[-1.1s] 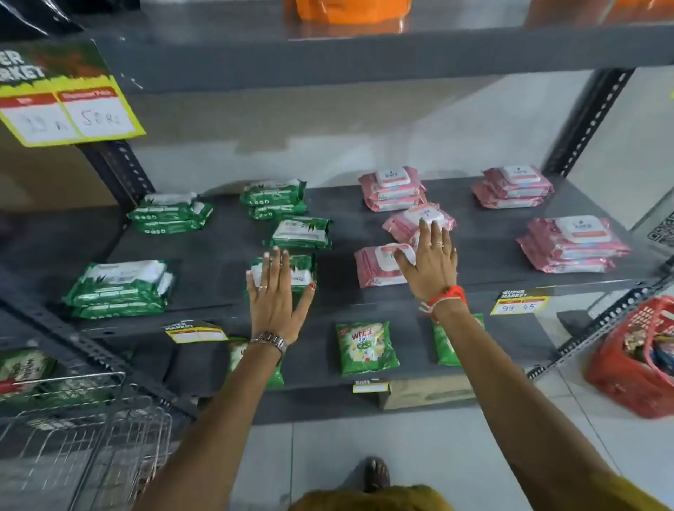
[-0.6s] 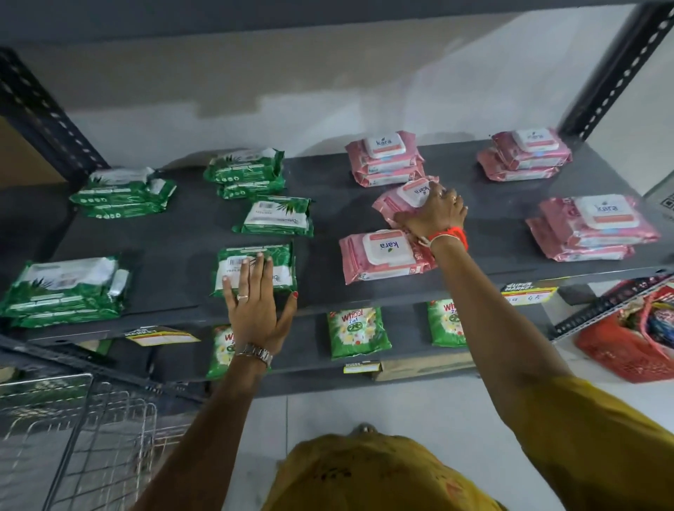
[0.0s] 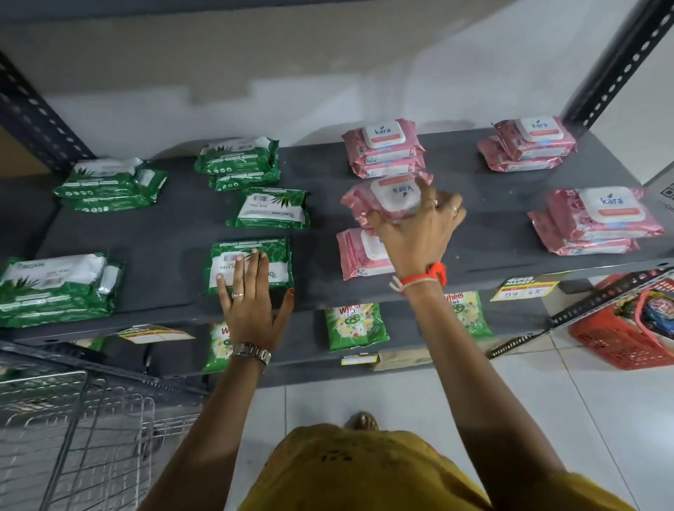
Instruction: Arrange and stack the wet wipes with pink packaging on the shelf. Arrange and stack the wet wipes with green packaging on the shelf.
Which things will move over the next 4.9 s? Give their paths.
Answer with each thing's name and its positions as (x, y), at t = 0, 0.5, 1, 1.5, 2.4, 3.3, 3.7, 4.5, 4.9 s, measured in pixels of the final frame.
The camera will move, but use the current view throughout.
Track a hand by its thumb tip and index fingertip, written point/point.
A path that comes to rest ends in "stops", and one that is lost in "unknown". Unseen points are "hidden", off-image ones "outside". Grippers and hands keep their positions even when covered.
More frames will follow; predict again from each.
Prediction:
pink wet wipes pack: (390, 197) (381, 229) (383, 229) (392, 227) (408, 224) (427, 228) stops
pink wet wipes pack: (369, 253) (369, 253) (367, 263) (399, 264) (407, 258) (395, 263) stops
green wet wipes pack: (271, 209) (271, 209) (271, 209) (271, 209) (271, 209) (271, 209) (265, 209) (218, 259) (238, 257)
green wet wipes pack: (251, 264) (251, 264) (251, 264) (251, 264) (251, 264) (251, 264) (251, 264) (251, 264) (245, 282)
left hand: (289, 285)/(262, 258) (318, 243)/(304, 214) (357, 203)/(351, 229) (365, 201)/(362, 229) (392, 213)/(391, 242) (229, 249)/(193, 224) (198, 297)/(165, 269) (177, 291)/(161, 260) (246, 218)/(215, 239)
right hand: (353, 234)/(410, 209) (367, 236)/(421, 238) (397, 219)/(399, 235) (425, 194)/(425, 205) (440, 216)/(428, 227) (306, 208)/(315, 177) (264, 231)/(271, 191) (204, 268)/(252, 207) (235, 255)/(292, 275)

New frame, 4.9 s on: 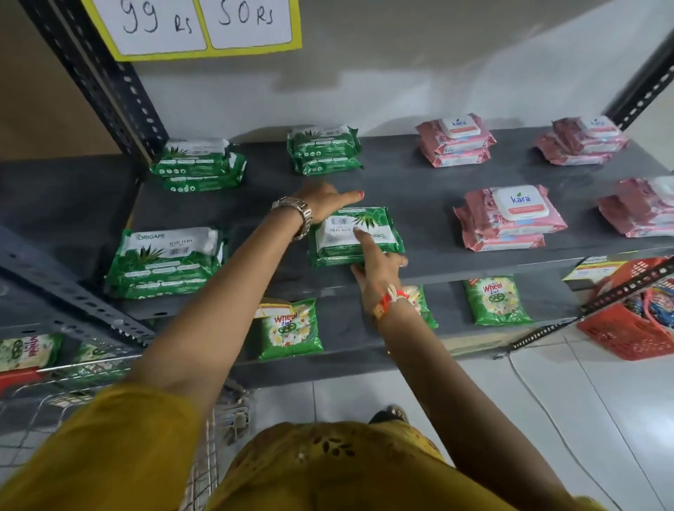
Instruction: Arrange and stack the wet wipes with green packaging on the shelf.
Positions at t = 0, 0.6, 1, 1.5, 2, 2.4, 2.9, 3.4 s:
green wet wipes pack: (356, 231) (350, 221) (348, 221) (346, 219) (355, 232) (347, 227) (369, 223) (369, 223)
green wet wipes pack: (350, 257) (346, 247) (352, 249) (346, 249) (355, 261) (348, 256) (370, 254) (370, 254)
left hand: (365, 193)/(336, 213) (344, 236)/(342, 249) (359, 236)/(354, 248) (311, 201)/(310, 222) (333, 225)/(331, 244) (322, 221)/(319, 234) (374, 204)/(351, 172) (375, 216)/(348, 188)
right hand: (352, 229)/(388, 252) (361, 204)/(360, 202) (376, 197)/(379, 192) (385, 211)/(391, 219) (385, 231)/(380, 241) (378, 229)/(372, 239) (479, 178)/(497, 157) (483, 191)/(488, 175)

